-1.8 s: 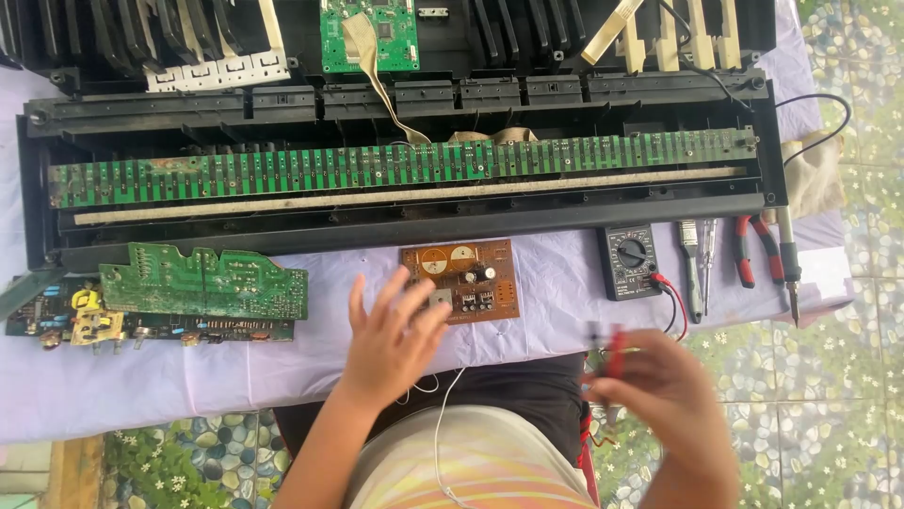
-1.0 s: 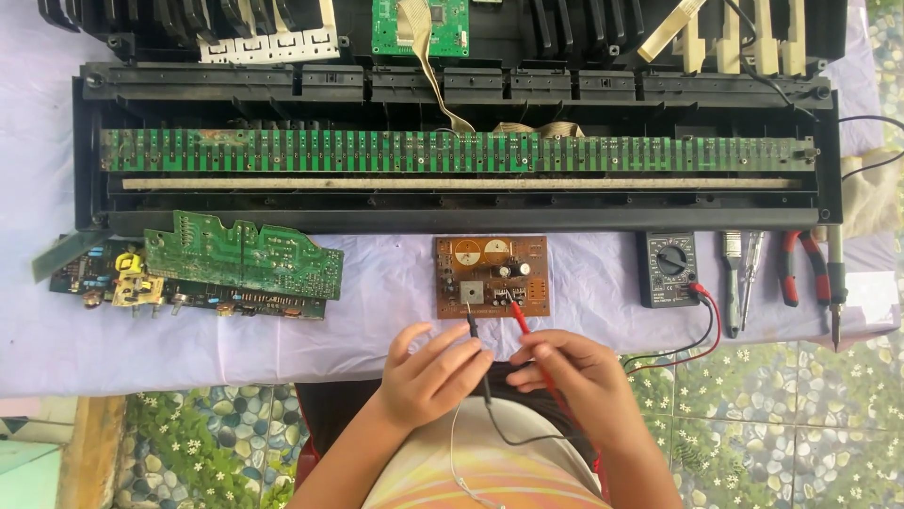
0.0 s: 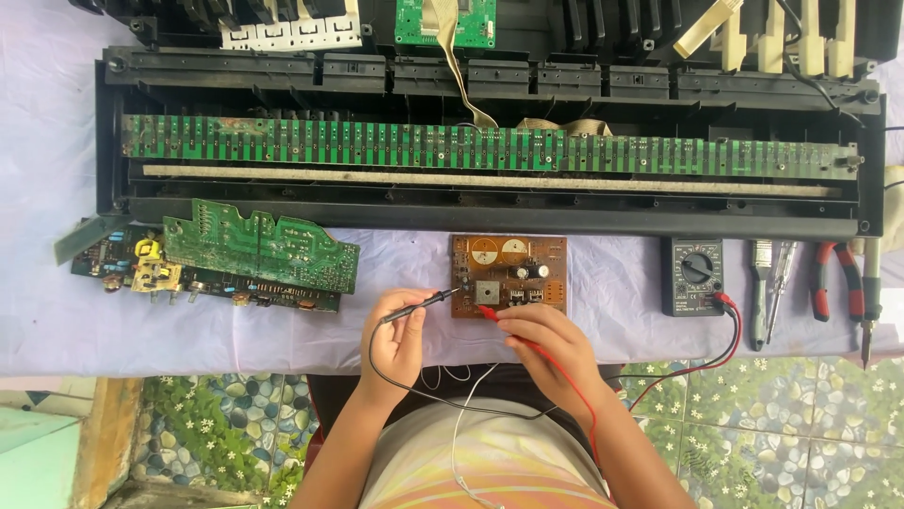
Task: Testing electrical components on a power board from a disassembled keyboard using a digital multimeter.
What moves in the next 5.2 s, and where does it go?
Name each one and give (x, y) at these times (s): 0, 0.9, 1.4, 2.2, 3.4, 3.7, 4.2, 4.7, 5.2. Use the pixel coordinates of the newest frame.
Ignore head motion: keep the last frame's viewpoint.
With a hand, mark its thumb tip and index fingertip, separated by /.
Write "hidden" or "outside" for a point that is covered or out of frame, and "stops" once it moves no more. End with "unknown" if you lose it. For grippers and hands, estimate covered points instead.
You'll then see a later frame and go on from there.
red multimeter probe: (508, 327) (482, 321) (481, 320) (484, 319) (494, 292) (486, 289) (485, 291) (485, 297) (488, 286)
black multimeter probe: (418, 305) (429, 318) (428, 316) (435, 317) (434, 318) (436, 318) (437, 315) (432, 316) (420, 309)
left hand: (419, 303)/(421, 306) (436, 315)/(439, 315) (435, 314)/(439, 313) (442, 317)/(445, 314) (442, 313)/(449, 310) (445, 312)/(452, 310) (443, 312)/(451, 310) (440, 311)/(449, 309) (427, 303)/(439, 301)
right hand: (509, 337)/(498, 326) (477, 329)/(470, 325) (480, 336)/(470, 333) (481, 334)/(473, 329) (493, 298)/(484, 288) (478, 289)/(473, 281) (478, 294)/(473, 289) (475, 299)/(469, 295) (484, 288)/(475, 283)

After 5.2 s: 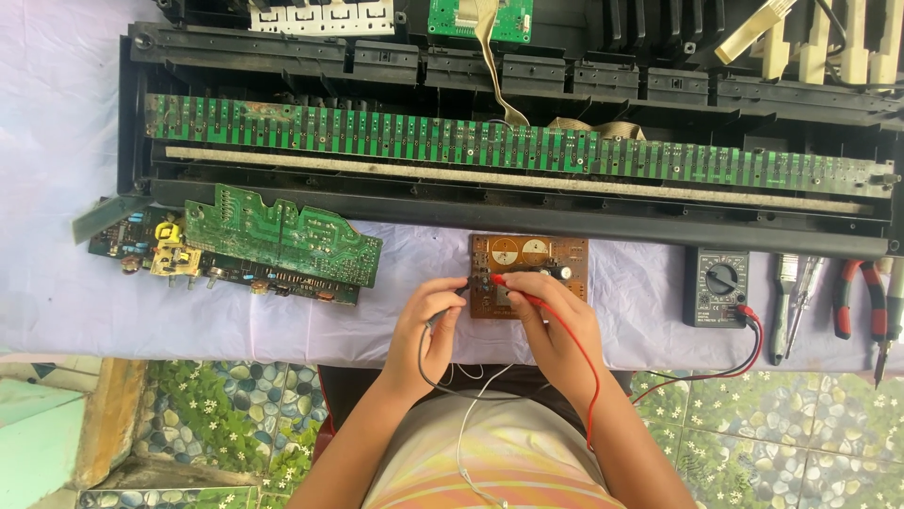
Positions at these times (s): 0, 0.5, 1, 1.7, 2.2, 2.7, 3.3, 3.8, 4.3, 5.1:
red multimeter probe: (517, 290) (511, 271) (510, 272) (516, 272) (515, 279) (513, 282) (518, 273) (519, 274) (514, 276) (589, 335)
black multimeter probe: (445, 310) (449, 292) (446, 291) (442, 299) (447, 300) (446, 300) (456, 307) (457, 307) (455, 307) (494, 352)
left hand: (452, 303)/(464, 302) (454, 287)/(467, 284) (453, 286)/(464, 285) (452, 294)/(463, 296) (456, 297)/(466, 299) (455, 296)/(465, 299) (465, 302)/(474, 304) (466, 303)/(476, 303) (464, 302)/(476, 301) (509, 353)/(520, 344)
right hand: (512, 292)/(504, 286) (515, 271)/(502, 266) (513, 273)/(501, 266) (529, 272)/(513, 270) (518, 277)/(506, 274) (515, 280)/(503, 271) (526, 274)/(511, 268) (526, 272)/(509, 270) (521, 275)/(506, 274) (594, 339)/(577, 324)

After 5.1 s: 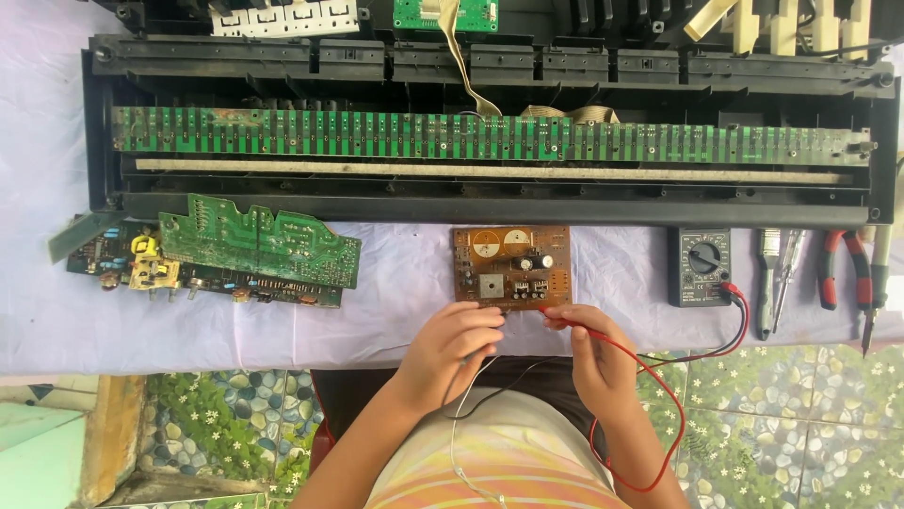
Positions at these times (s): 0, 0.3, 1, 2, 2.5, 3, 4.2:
red multimeter probe: (572, 324) (562, 320) (562, 315) (565, 317) (570, 314) (576, 315) (554, 336)
black multimeter probe: (477, 346) (490, 341) (488, 333) (490, 335) (487, 329) (507, 333) (515, 338)
left hand: (493, 346)/(502, 337) (504, 335)/(515, 328) (498, 332)/(509, 325) (501, 333)/(511, 328) (497, 328)/(507, 324) (515, 333)/(523, 328) (516, 336)/(540, 313)
right hand: (577, 327)/(560, 313) (566, 323)/(551, 315) (562, 318)/(557, 312) (570, 320)/(557, 315) (576, 319)/(566, 314) (578, 319)/(568, 313) (545, 337)/(533, 320)

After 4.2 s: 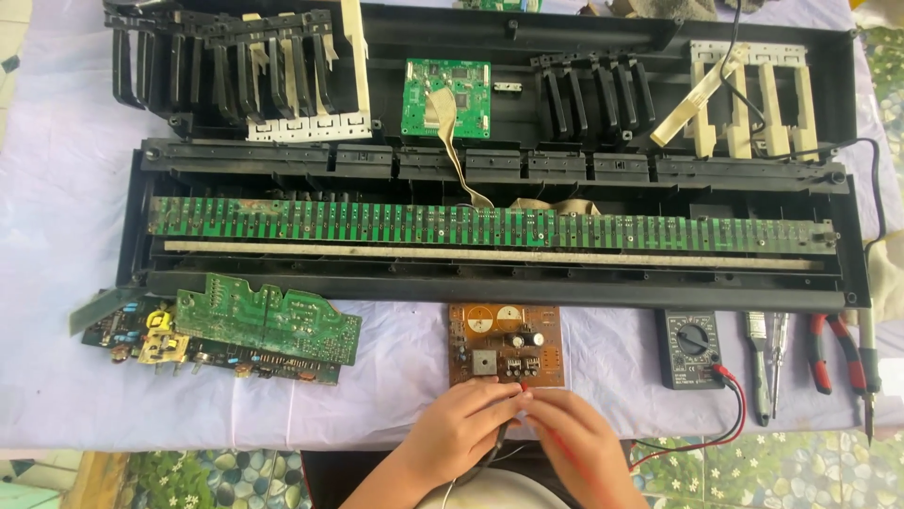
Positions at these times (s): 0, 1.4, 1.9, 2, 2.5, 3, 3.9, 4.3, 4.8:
red multimeter probe: (544, 420) (509, 419) (515, 419) (512, 420) (510, 425) (524, 442) (560, 398) (557, 385) (561, 388)
black multimeter probe: (504, 421) (477, 429) (486, 429) (483, 432) (484, 433) (489, 434) (487, 410) stops
left hand: (506, 419)/(528, 395) (506, 413)/(517, 400) (510, 413)/(522, 402) (508, 414)/(520, 403) (505, 419)/(518, 408) (513, 424)/(524, 404) (499, 410)/(496, 403) stops

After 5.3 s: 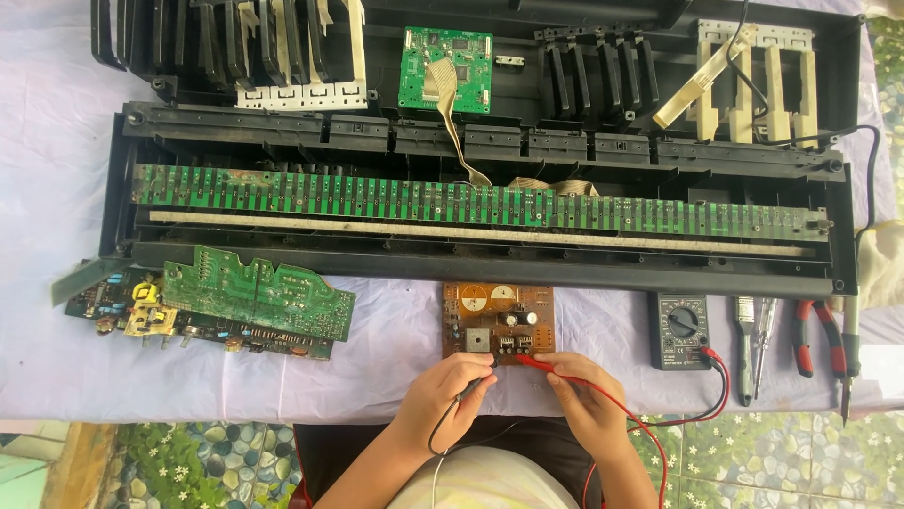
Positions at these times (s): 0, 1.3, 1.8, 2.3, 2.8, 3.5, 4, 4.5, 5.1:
red multimeter probe: (548, 368) (555, 364) (554, 362) (555, 362) (566, 356) (568, 354) (565, 356) (562, 356) (579, 339)
black multimeter probe: (473, 383) (474, 383) (474, 383) (473, 383) (471, 384) (469, 381) (472, 379) (468, 378) (450, 361)
left hand: (489, 380)/(487, 376) (489, 382)/(487, 374) (489, 382)/(486, 375) (489, 383)/(486, 375) (488, 382)/(485, 374) (482, 381)/(481, 372) (486, 375)/(484, 370) (483, 371)/(483, 369) (469, 354)/(467, 354)
right hand: (553, 377)/(554, 372) (561, 370)/(562, 367) (564, 371)/(564, 366) (564, 371)/(565, 366) (578, 364)/(581, 358) (575, 360)/(576, 350) (570, 361)/(570, 353) (568, 364)/(568, 355) (591, 341)/(590, 332)

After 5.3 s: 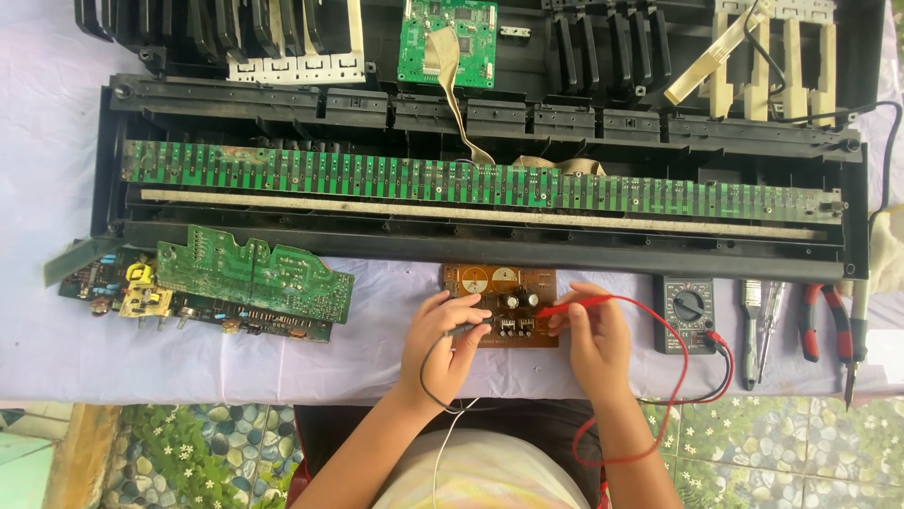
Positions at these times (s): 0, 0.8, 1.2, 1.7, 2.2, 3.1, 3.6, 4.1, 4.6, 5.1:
red multimeter probe: (572, 304) (563, 308) (567, 313) (564, 312) (562, 307) (486, 289) (486, 291) (487, 286) (484, 284) (484, 293)
black multimeter probe: (465, 327) (470, 325) (462, 326) (468, 329) (408, 308) (410, 314) (409, 311) (408, 307) (409, 303) (408, 298)
left hand: (488, 324)/(478, 326) (491, 324)/(483, 326) (484, 321)/(480, 325) (489, 324)/(487, 325) (416, 305)/(421, 293) (423, 310)/(430, 300) (420, 311)/(428, 300) (422, 303)/(431, 294) (424, 293)/(434, 291) (424, 295)/(436, 293)
right hand: (579, 306)/(575, 289) (565, 305)/(560, 304) (568, 312)/(562, 311) (561, 309)/(557, 306) (576, 314)/(571, 307) (479, 287)/(473, 284) (481, 288)/(478, 289) (480, 285)/(476, 285) (482, 282)/(475, 285) (474, 304)/(465, 301)

